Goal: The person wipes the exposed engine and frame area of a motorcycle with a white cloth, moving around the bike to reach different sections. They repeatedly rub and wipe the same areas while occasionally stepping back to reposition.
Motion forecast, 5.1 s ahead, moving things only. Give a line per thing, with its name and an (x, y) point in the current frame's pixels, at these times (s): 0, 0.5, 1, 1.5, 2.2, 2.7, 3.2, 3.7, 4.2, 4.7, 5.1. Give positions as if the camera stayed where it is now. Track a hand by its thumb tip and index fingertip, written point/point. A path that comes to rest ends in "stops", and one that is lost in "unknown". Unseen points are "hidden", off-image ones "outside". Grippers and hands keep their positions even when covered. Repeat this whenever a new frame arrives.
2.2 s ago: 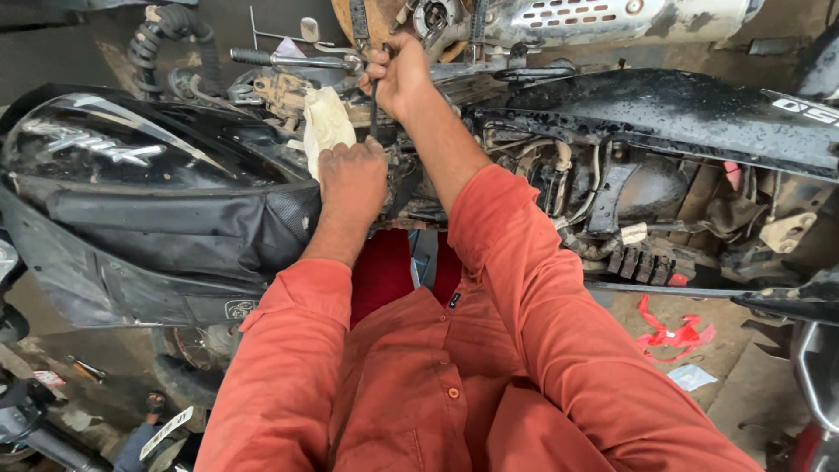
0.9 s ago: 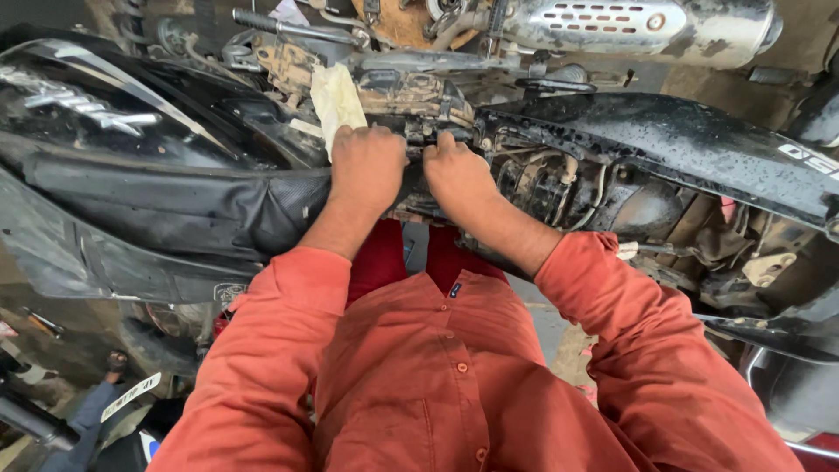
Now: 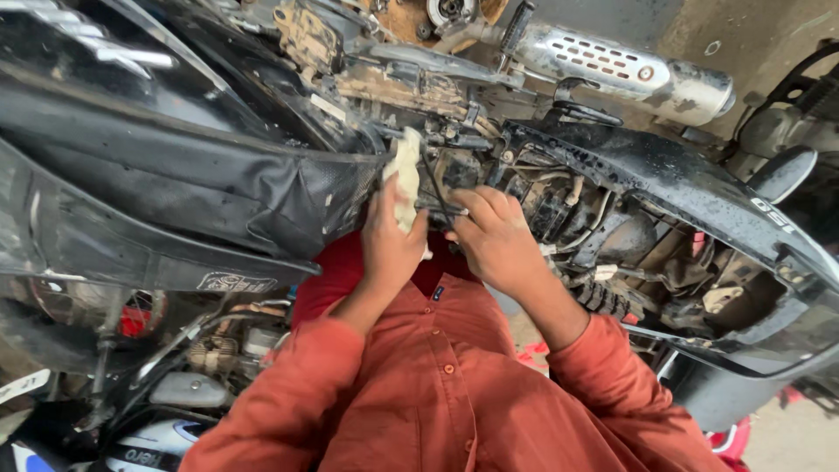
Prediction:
white cloth: (405, 177) (392, 214) (415, 194) (430, 197) (418, 192) (417, 212) (425, 199) (425, 199) (420, 196) (449, 306) (386, 329)
black tank cover strap: (433, 184) (412, 181) (415, 164) (388, 158) (395, 146) hidden hidden hidden hidden hidden hidden
left hand: (421, 213)/(395, 182) (416, 236)/(404, 240) (428, 203)/(402, 162) (413, 163)/(406, 167) (399, 153)/(399, 145) (402, 157)/(403, 173) (402, 150)/(407, 162) (413, 154)/(407, 151) (413, 141)/(407, 140) (459, 289)/(483, 288) (84, 340)/(96, 298)
right hand: (451, 238)/(460, 226) (442, 182)/(435, 171) (430, 229)/(426, 218) (412, 161)/(395, 152) (400, 125)/(409, 114) (421, 166)/(422, 159) (453, 155)/(460, 147) (449, 172)/(450, 162) (432, 174)/(432, 182) (457, 304)/(463, 281) (388, 313)/(377, 313)

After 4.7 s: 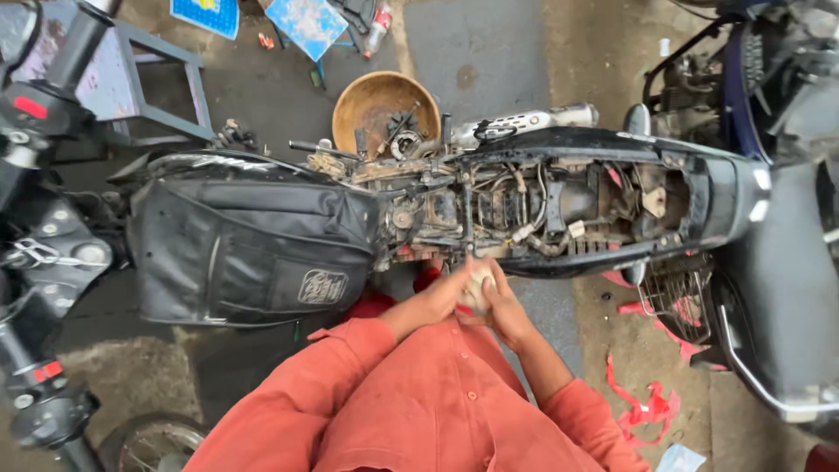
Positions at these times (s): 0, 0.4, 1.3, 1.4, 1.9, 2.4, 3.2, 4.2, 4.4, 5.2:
white cloth: (477, 286) (442, 341) (433, 280) (368, 343) (304, 384) outside (25, 387) (16, 398) (16, 398) (417, 349)
left hand: (474, 259)/(492, 257) (256, 300)/(258, 280) (263, 366)/(237, 353) (355, 365)/(330, 340) (307, 375)/(303, 361) outside (38, 388)/(28, 390) (28, 396)/(19, 395) (29, 397)/(20, 395) (401, 303)/(407, 306)
right hand: (483, 283)/(481, 272) (438, 323)/(431, 331) (461, 277)/(432, 270) (442, 312)/(405, 312) (488, 340)/(517, 273) (413, 242)/(407, 237) (397, 193)/(396, 201) (396, 244)/(408, 251) (400, 242)/(410, 245) (416, 347)/(403, 340)

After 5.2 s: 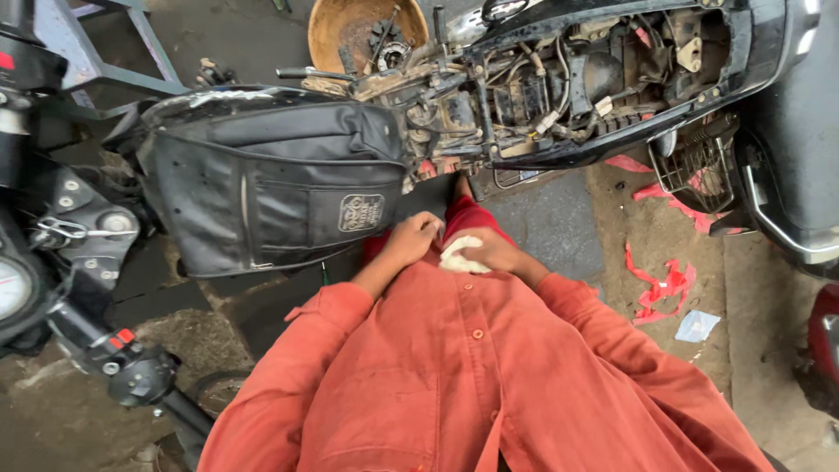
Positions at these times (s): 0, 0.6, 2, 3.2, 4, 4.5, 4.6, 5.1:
white cloth: (461, 256) (651, 223) (495, 153) (501, 141) (515, 146) (501, 155) (504, 155) (497, 152)
left hand: (437, 214)/(443, 216) (436, 146)/(430, 142) (444, 142)/(441, 139) (439, 134)/(434, 139) (439, 146)/(429, 149) (444, 151)/(439, 155) (440, 150)/(440, 164) (427, 191)/(417, 209)
right hand: (460, 253)/(445, 250) (649, 206)/(653, 203) (499, 135)/(489, 134) (500, 123)/(490, 127) (511, 119)/(502, 121) (498, 131)/(493, 133) stops

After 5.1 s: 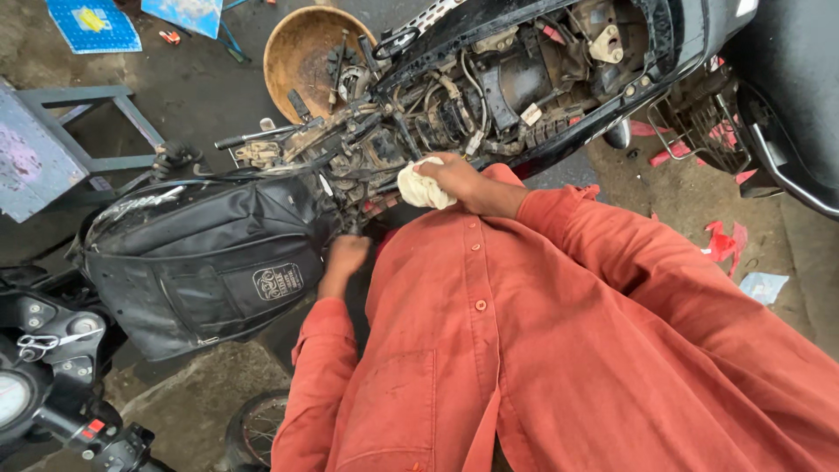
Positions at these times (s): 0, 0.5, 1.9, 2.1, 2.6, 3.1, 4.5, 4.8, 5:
white cloth: (422, 185) (418, 187) (422, 180) (424, 176) (425, 185) (459, 178) (485, 186) (483, 188) (473, 190)
left hand: (372, 229)/(367, 247) (369, 199)/(364, 198) (390, 197)/(377, 208) (412, 225)/(393, 231) (345, 146)/(344, 142) (356, 160)/(340, 152) (346, 145)/(338, 140) (344, 128)/(338, 118) (359, 157)/(358, 157)
right hand: (417, 169)/(413, 172) (411, 170)/(407, 173) (418, 161)/(411, 164) (421, 155)/(413, 159) (423, 166)/(416, 165) (461, 159)/(451, 160) (483, 169)/(476, 169) (477, 169)/(472, 173) (470, 170)/(465, 172)

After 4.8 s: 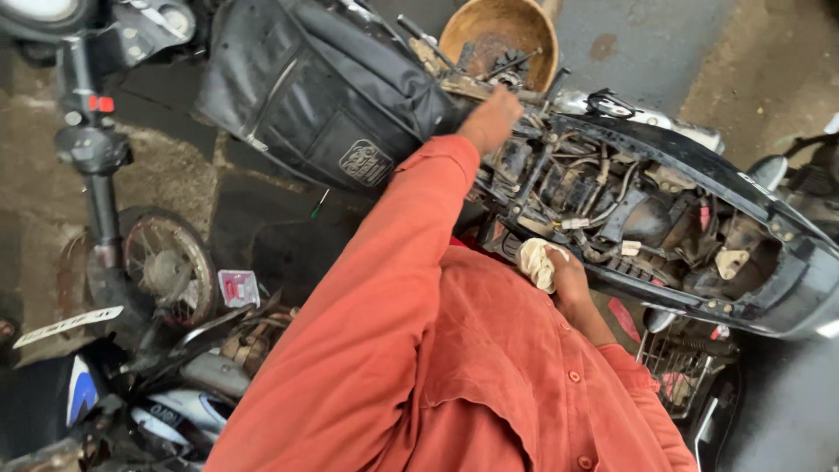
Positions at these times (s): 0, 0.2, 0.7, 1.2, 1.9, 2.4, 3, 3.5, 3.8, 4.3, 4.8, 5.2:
white cloth: (536, 264) (530, 257) (542, 243) (471, 163) (487, 193) (471, 185) (356, 370) (373, 274) (375, 278) (384, 276) (346, 319) (286, 310)
metal T-handle wrench: hidden hidden hidden hidden (322, 153) (322, 153) (322, 153) (322, 153) (321, 177) (319, 235) (314, 341) (385, 257)
left hand: (508, 120)/(510, 109) (493, 150)/(490, 149) (545, 269)/(529, 267) (393, 281)/(388, 285) (312, 324)/(317, 329) (376, 350)/(383, 349) (346, 361)/(350, 355) (370, 266)/(371, 264) (373, 273)/(376, 271) (383, 268)/(382, 269) (346, 308)/(343, 304) (290, 297)/(288, 294)
right hand: (548, 248)/(539, 245) (545, 243)/(536, 239) (551, 233)/(543, 227) (454, 154)/(447, 95) (465, 167)/(465, 171) (466, 191)/(434, 146) (305, 300)/(304, 298) (345, 210)/(350, 203) unknown

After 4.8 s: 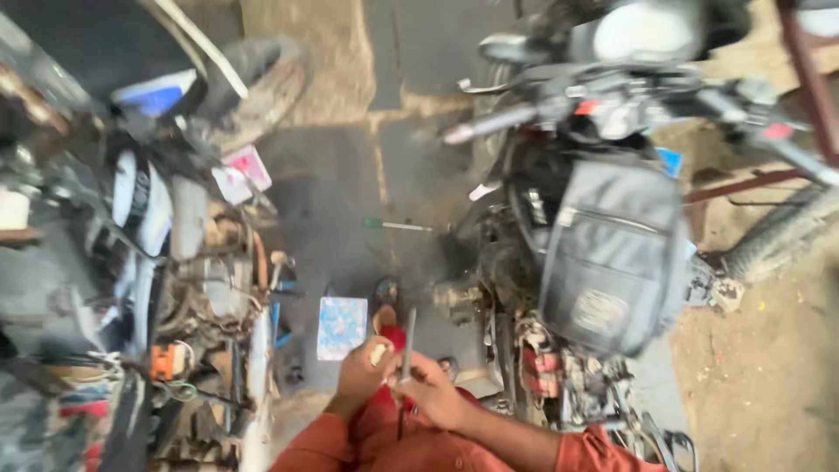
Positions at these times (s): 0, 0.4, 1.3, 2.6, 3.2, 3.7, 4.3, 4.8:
white cloth: (379, 354) (406, 308) (515, 126) (518, 140) (515, 139) (596, 239) (693, 413) (663, 370)
metal T-handle wrench: (406, 361) (623, 418) (671, 429) (686, 438) (680, 437) (683, 397) (696, 418) (615, 411)
left hand: (393, 348)/(391, 341) (424, 307)/(421, 302) (521, 132)/(521, 123) (529, 142)/(525, 138) (520, 144)/(522, 137) (623, 251)/(618, 239) (747, 423)/(715, 427) (655, 343)/(652, 355)
right hand: (392, 374)/(389, 371) (639, 445)/(582, 401) (669, 424)/(669, 417) (685, 430)/(683, 425) (702, 420)/(701, 419) (678, 382)/(680, 386) (666, 393)/(658, 395) (626, 375)/(619, 372)

